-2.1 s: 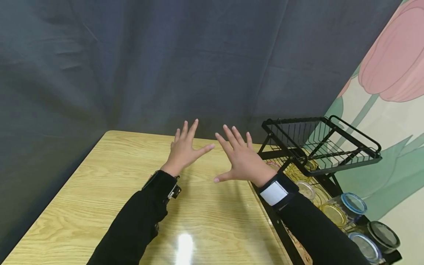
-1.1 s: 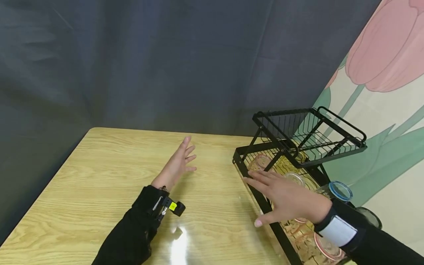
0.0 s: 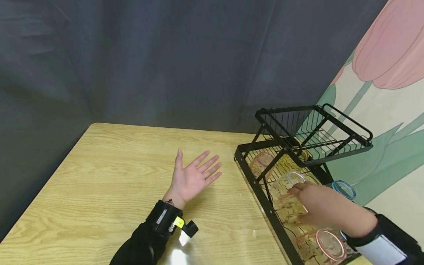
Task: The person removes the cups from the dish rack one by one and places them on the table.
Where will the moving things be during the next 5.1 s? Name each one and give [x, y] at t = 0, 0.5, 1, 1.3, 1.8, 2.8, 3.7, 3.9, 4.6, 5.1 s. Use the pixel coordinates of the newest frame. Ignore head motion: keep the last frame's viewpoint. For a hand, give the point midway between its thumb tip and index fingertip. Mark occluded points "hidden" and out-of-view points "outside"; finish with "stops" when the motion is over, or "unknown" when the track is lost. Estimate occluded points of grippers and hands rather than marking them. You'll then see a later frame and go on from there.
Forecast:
pink translucent cup: [291, 208] [262, 174] [222, 161] [217, 161] [209, 161] [148, 145] [116, 149] [115, 150] [110, 150] [110, 150]
left hand: [200, 151] [212, 156] [214, 153] [210, 149] [204, 147] [142, 137] [108, 145] [106, 146] [102, 148] [100, 148]
right hand: [296, 208] [266, 169] [229, 161] [225, 161] [226, 164] [274, 184] [289, 191] [291, 188] [292, 191] [288, 192]

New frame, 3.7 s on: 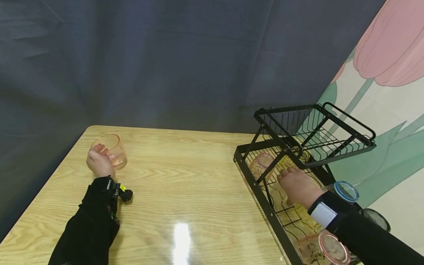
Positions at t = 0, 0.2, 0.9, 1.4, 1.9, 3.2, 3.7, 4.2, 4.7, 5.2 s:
pink translucent cup: [110, 152] [108, 153] [104, 154] stops
clear colorless cup: [282, 188] [282, 188] [286, 191] [288, 189] [287, 187] [314, 208] hidden [232, 160] [209, 156] [208, 161]
left hand: [103, 148] [102, 149] [97, 151] [95, 151] [96, 149] [79, 131] [91, 126] [151, 124] [202, 146] [213, 158]
right hand: [290, 193] [292, 190] [292, 193] [288, 194] [283, 188] [294, 193] [272, 180] [247, 148] [226, 145] [224, 152]

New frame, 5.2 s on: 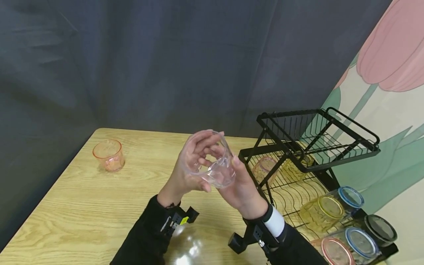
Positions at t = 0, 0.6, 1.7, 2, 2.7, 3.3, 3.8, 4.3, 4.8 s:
clear colorless cup: [210, 160] [208, 161] [184, 144] [171, 143] [151, 154] [144, 152] stops
pink translucent cup: [331, 252] [331, 252] [331, 252] [331, 252] [331, 252] [306, 247] [306, 239] [296, 221] [271, 203]
left hand: [215, 158] [215, 158] [187, 144] [170, 141] [151, 151] [145, 151] [143, 149] [143, 145] [139, 134]
right hand: [226, 153] [224, 156] [260, 182] [276, 206] [305, 250] [314, 260] [313, 250] [306, 226] [281, 213]

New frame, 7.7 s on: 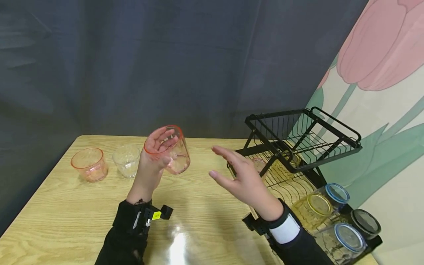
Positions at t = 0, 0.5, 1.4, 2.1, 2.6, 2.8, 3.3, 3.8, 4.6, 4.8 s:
pink translucent cup: [168, 149] [151, 152] [155, 166] [153, 169] [153, 169] [152, 169] [154, 165] stops
yellow translucent cup: [312, 210] [312, 210] [312, 210] [304, 208] [302, 208] [298, 205] [284, 207] [267, 198] [235, 171] [226, 170]
left hand: [172, 142] [153, 145] [157, 163] [155, 164] [155, 163] [156, 163] [159, 159] [164, 148] [202, 162] [216, 164]
right hand: [217, 160] [237, 183] [291, 203] [309, 212] [306, 208] [299, 205] [283, 203] [268, 193] [245, 166] [237, 165]

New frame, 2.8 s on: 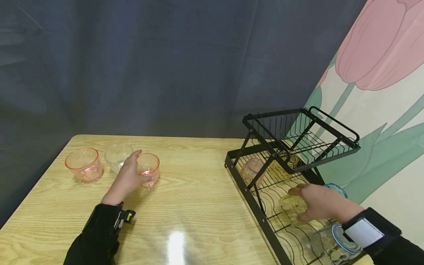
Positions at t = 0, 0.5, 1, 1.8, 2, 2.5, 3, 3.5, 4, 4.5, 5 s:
yellow translucent cup: [295, 208] [280, 211] [262, 202] [227, 176] [218, 175] [212, 175] [214, 176] [202, 170] [192, 172] [188, 172] [184, 168]
black two-tier wire dish rack: [293, 173] [293, 173] [293, 173] [293, 173] [293, 173] [293, 173] [293, 173] [293, 173] [293, 173] [290, 170] [285, 165]
left hand: [152, 163] [155, 159] [160, 149] [198, 163] [212, 165] [213, 160] [217, 162] [208, 161] [198, 167] [195, 168] [189, 165]
right hand: [297, 206] [281, 204] [266, 194] [242, 168] [234, 166] [228, 167] [229, 172] [250, 172] [265, 172] [261, 167] [251, 150]

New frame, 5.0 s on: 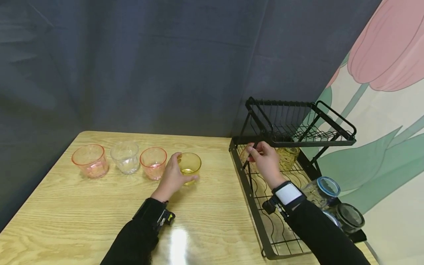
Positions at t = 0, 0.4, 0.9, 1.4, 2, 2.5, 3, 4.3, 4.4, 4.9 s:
pale blue translucent cup: [330, 220] [330, 220] [330, 220] [330, 220] [292, 216] [260, 175] [230, 170] [219, 166] stops
left hand: [194, 164] [190, 160] [194, 155] [210, 155] [228, 161] [223, 156] [224, 162] [221, 157] stops
right hand: [257, 150] [251, 143] [262, 151] [287, 205] [292, 210] [267, 166] [244, 161] [285, 172] [297, 173] [328, 194]

